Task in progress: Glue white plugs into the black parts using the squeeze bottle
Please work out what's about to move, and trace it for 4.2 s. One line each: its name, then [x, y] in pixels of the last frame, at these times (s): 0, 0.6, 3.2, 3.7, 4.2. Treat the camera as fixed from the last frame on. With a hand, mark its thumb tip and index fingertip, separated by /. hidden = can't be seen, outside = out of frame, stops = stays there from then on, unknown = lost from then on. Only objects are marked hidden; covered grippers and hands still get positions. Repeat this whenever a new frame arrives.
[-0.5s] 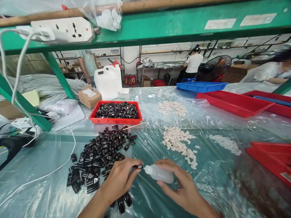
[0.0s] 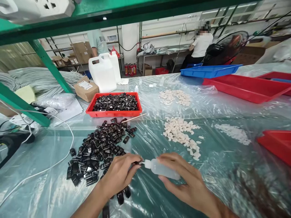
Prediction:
translucent squeeze bottle: [163, 169] [169, 176] [166, 170] [166, 176] [165, 182]
small black plastic part: [138, 162] [142, 167] [143, 165] [144, 169] [146, 170]
left hand: [139, 165]/[140, 162] [142, 168]/[144, 167] [144, 167]/[143, 165] [144, 171]/[144, 168] [144, 172]/[145, 170]
right hand: [163, 171]/[155, 163] [165, 182]/[161, 168] [160, 178]/[160, 162] unknown

